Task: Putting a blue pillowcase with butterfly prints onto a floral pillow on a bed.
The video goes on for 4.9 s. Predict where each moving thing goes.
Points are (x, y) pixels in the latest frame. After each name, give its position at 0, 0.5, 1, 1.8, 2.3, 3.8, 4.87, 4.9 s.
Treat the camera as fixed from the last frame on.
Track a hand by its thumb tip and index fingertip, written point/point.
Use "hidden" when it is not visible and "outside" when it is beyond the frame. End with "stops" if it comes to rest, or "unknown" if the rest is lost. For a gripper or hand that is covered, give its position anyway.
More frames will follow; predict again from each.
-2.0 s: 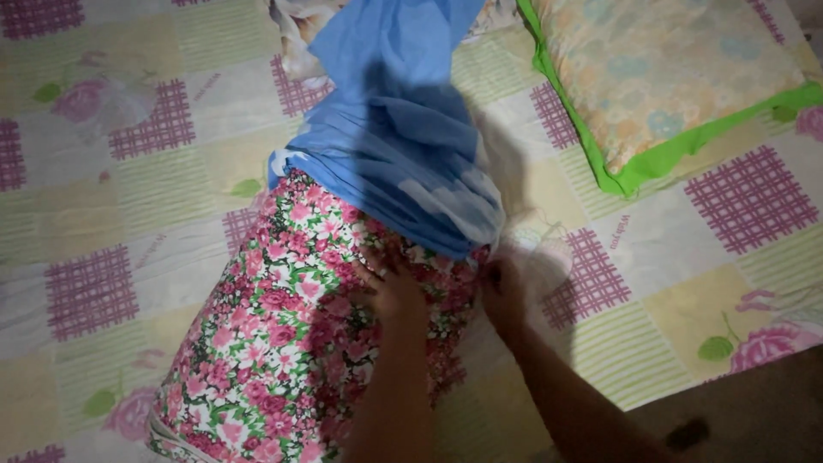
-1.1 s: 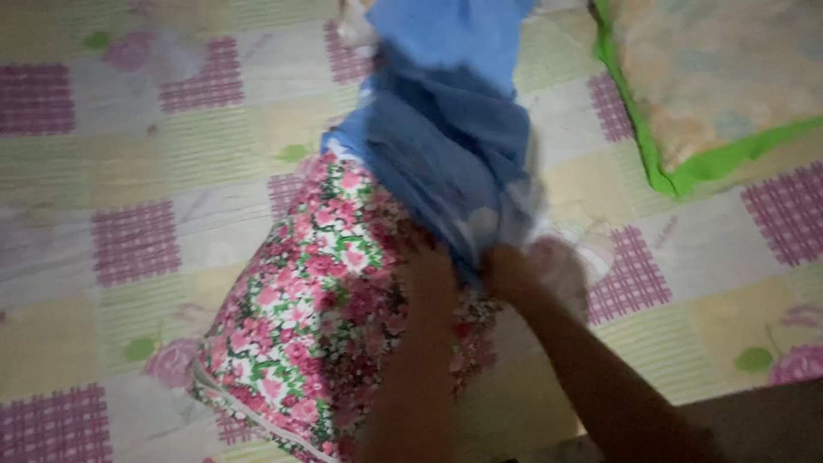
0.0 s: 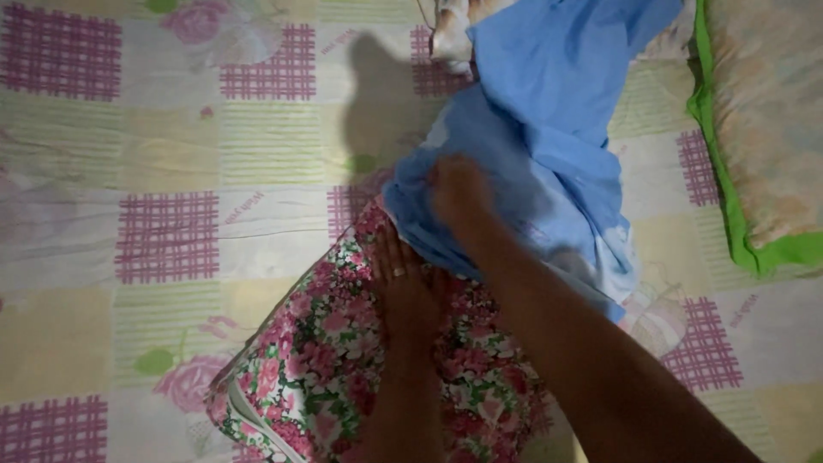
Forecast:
blue butterfly pillowcase: (534, 161) (524, 166) (522, 159) (525, 178) (530, 170) (572, 151) (561, 149) (562, 148)
pink floral pillow: (379, 354) (374, 354) (377, 349) (379, 363) (402, 358) (444, 300) (412, 325) (413, 322)
left hand: (437, 262)/(402, 229) (435, 262)/(395, 233) (435, 264)/(400, 232) (442, 266)/(397, 238) (443, 263)/(403, 234) (553, 206)/(518, 168) (517, 198)/(501, 186) (508, 192)/(495, 184)
right hand: (432, 181)/(436, 179) (408, 203)/(414, 184) (455, 190)/(471, 176) (464, 276)/(467, 266) (501, 258)/(501, 257) (599, 240)/(608, 222) (517, 168)/(511, 150) (515, 165)/(509, 147)

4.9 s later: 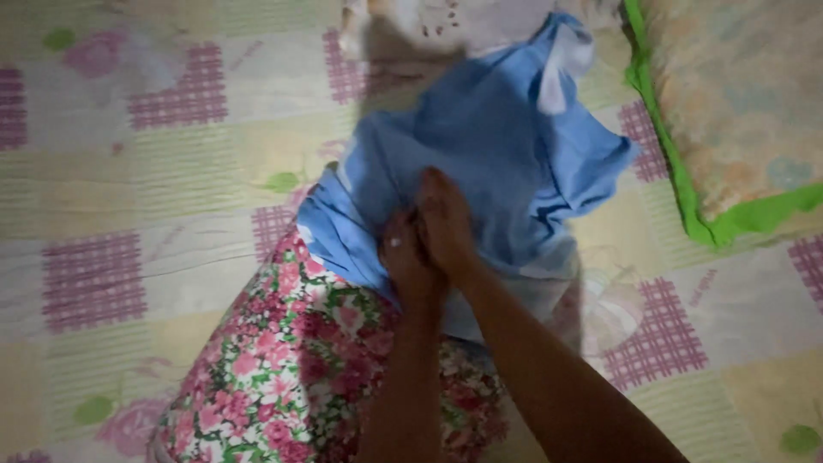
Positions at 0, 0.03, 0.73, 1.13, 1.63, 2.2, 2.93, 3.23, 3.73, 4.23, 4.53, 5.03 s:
blue butterfly pillowcase: (469, 167) (470, 166) (463, 158) (466, 161) (450, 158) (453, 174) (470, 175) (477, 171) (481, 175) (475, 180) (470, 180) (458, 169)
pink floral pillow: (328, 367) (329, 363) (327, 335) (330, 342) (314, 345) (325, 357) (353, 364) (356, 359) (357, 358) (343, 364) (344, 370) (349, 358)
left hand: (430, 222)/(415, 210) (419, 218)/(409, 209) (298, 193)/(291, 183) (314, 187)/(316, 182) (362, 211)/(344, 181) (408, 243)/(401, 229) (514, 269)/(505, 229) (515, 268)/(502, 226) (505, 267)/(501, 236) (469, 303)/(466, 283) (381, 222)/(374, 214) (302, 218)/(294, 205)
right hand: (426, 191)/(424, 171) (424, 189)/(423, 168) (392, 188)/(413, 152) (391, 193)/(415, 157) (383, 207)/(384, 187) (482, 294)/(479, 285) (557, 268)/(565, 274) (538, 301)/(542, 300) (537, 298)/(538, 296) (495, 281)/(503, 248) (428, 264)/(443, 219) (410, 274)/(442, 213)

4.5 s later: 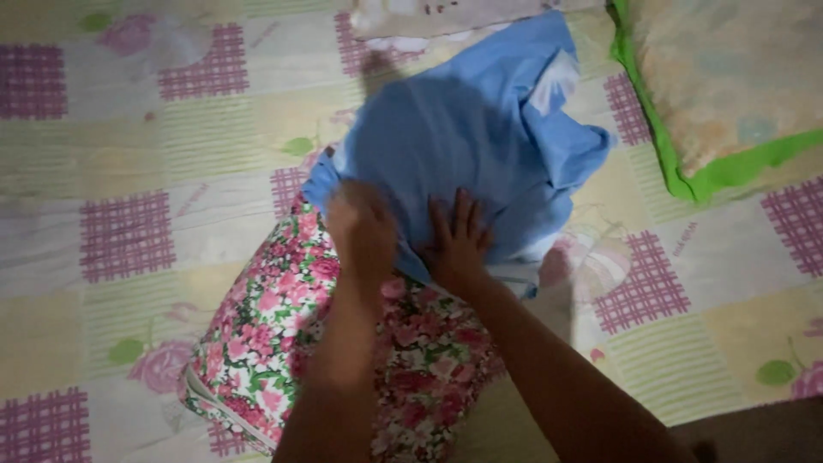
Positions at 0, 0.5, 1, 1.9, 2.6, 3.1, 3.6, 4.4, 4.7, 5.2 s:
blue butterfly pillowcase: (457, 161) (446, 152) (448, 148) (445, 158) (446, 162) (443, 166) (436, 164) (405, 2) (409, 60) (415, 94)
pink floral pillow: (341, 341) (345, 331) (343, 322) (327, 322) (330, 337) (333, 333) (340, 328) (128, 277) (291, 249) (313, 253)
left hand: (373, 199)/(367, 191) (301, 200)/(294, 188) (311, 174)/(313, 155) (420, 281)/(412, 258) (472, 307)/(456, 292) (416, 250)/(409, 234) (327, 207)/(267, 196) (266, 165)/(253, 116) (416, 248)/(401, 217) (412, 190)/(398, 148)
right hand: (420, 244)/(433, 200) (403, 252)/(433, 195) (404, 251)/(430, 204) (484, 296)/(498, 267) (499, 316)/(493, 311) (473, 281)/(481, 267) (436, 250)/(448, 257) outside (493, 74)/(532, 18) (469, 208)/(478, 181)

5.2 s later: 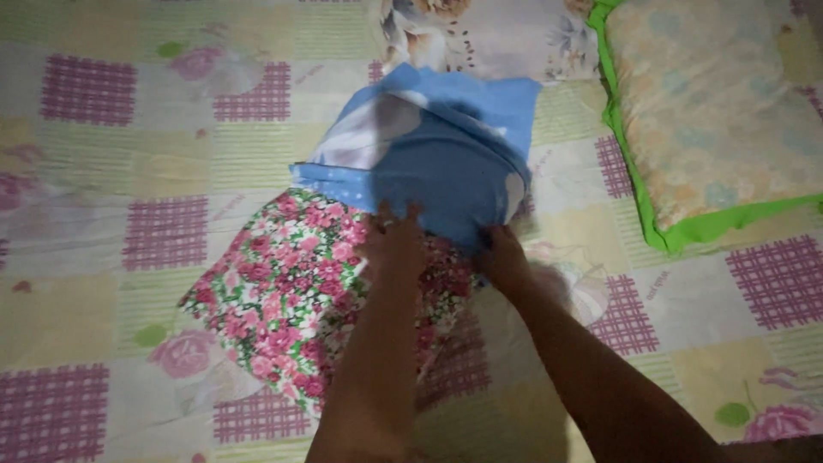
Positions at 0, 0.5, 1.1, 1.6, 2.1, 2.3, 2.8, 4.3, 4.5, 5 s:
blue butterfly pillowcase: (431, 154) (430, 160) (426, 157) (424, 164) (422, 159) (417, 160) (416, 152) (410, 173) (412, 178) (418, 181)
pink floral pillow: (328, 289) (309, 301) (304, 298) (304, 301) (301, 301) (300, 304) (315, 301) (317, 320) (313, 324) (322, 339)
left hand: (422, 239)/(412, 201) (409, 240)/(405, 208) (412, 243)/(405, 211) (409, 241)/(402, 217) (408, 239)/(403, 219) (407, 245)/(401, 219) (398, 235)/(398, 223) (350, 209)/(349, 205) (349, 215)/(350, 209) (347, 221)/(342, 218)
right hand: (472, 257)/(482, 233) (465, 247)/(475, 243) (459, 233)/(470, 224) (496, 203)/(507, 213) (488, 222)/(498, 222) (443, 225)/(446, 207) (422, 216)/(434, 184) (389, 247)/(419, 209) (387, 253)/(422, 208) (408, 242)/(421, 225)

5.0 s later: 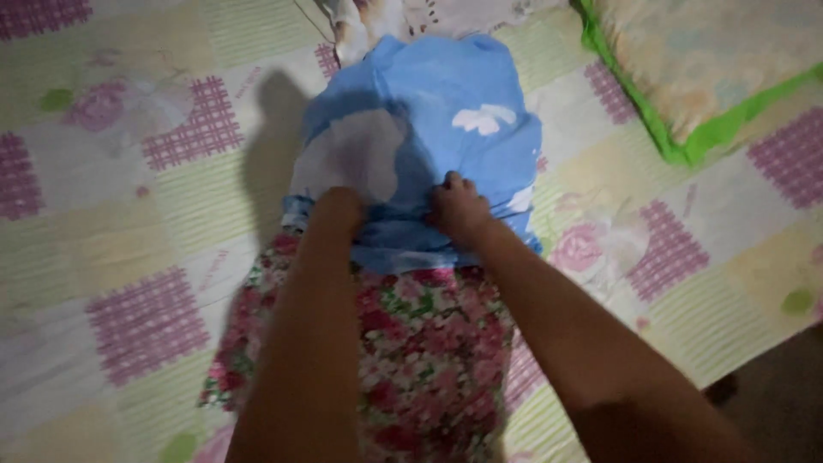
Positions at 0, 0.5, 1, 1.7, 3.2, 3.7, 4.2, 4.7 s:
blue butterfly pillowcase: (418, 154) (425, 157) (422, 162) (423, 165) (435, 185) (429, 175) (433, 180) (437, 183)
pink floral pillow: (373, 345) (379, 347) (368, 351) (366, 356) (370, 340) (366, 330) (361, 329) (354, 337)
left hand: (357, 219)/(349, 218) (450, 221)/(438, 198) (481, 221)/(475, 197) (473, 203)/(470, 201) (494, 202)/(478, 182) (488, 205)/(475, 183) (485, 203)/(473, 181) (427, 180)/(422, 178)
right hand: (428, 219)/(435, 199) (501, 230)/(522, 219) (518, 232)/(538, 230) (520, 228)/(532, 238) (556, 158)/(541, 172) (569, 178)/(569, 182) (542, 228)/(542, 238) (547, 218)/(551, 216)

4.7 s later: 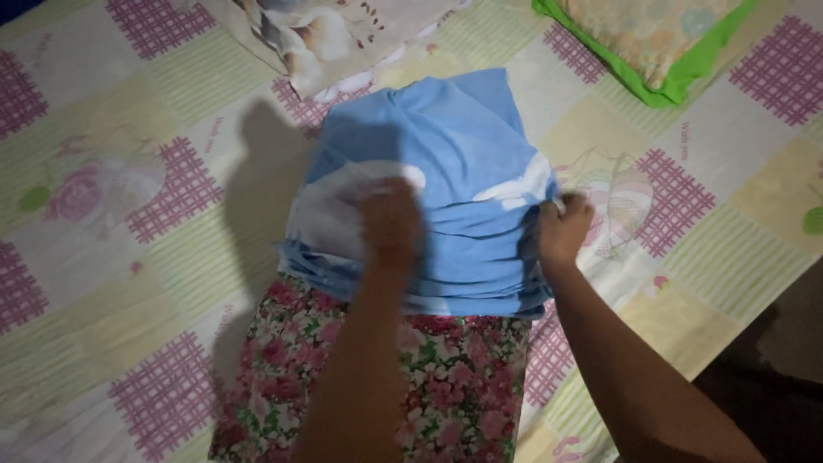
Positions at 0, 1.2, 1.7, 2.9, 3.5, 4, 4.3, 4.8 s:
blue butterfly pillowcase: (422, 195) (428, 217) (436, 224) (446, 239) (432, 221) (483, 246) (507, 278) (517, 319)
pink floral pillow: (373, 376) (379, 415) (381, 417) (416, 428) outside outside outside outside
left hand: (411, 197)/(406, 197) (498, 338)/(480, 299) (524, 370)/(511, 361) (350, 327)/(319, 326) (415, 337)/(399, 312) (499, 419)/(492, 403) (505, 437)/(497, 413) outside
right hand: (541, 208)/(544, 204) (535, 307)/(538, 291) (531, 343)/(531, 323) (472, 382)/(460, 323) (359, 280)/(392, 225) (493, 322)/(505, 304) (508, 356)/(525, 324) (458, 397)/(500, 362)

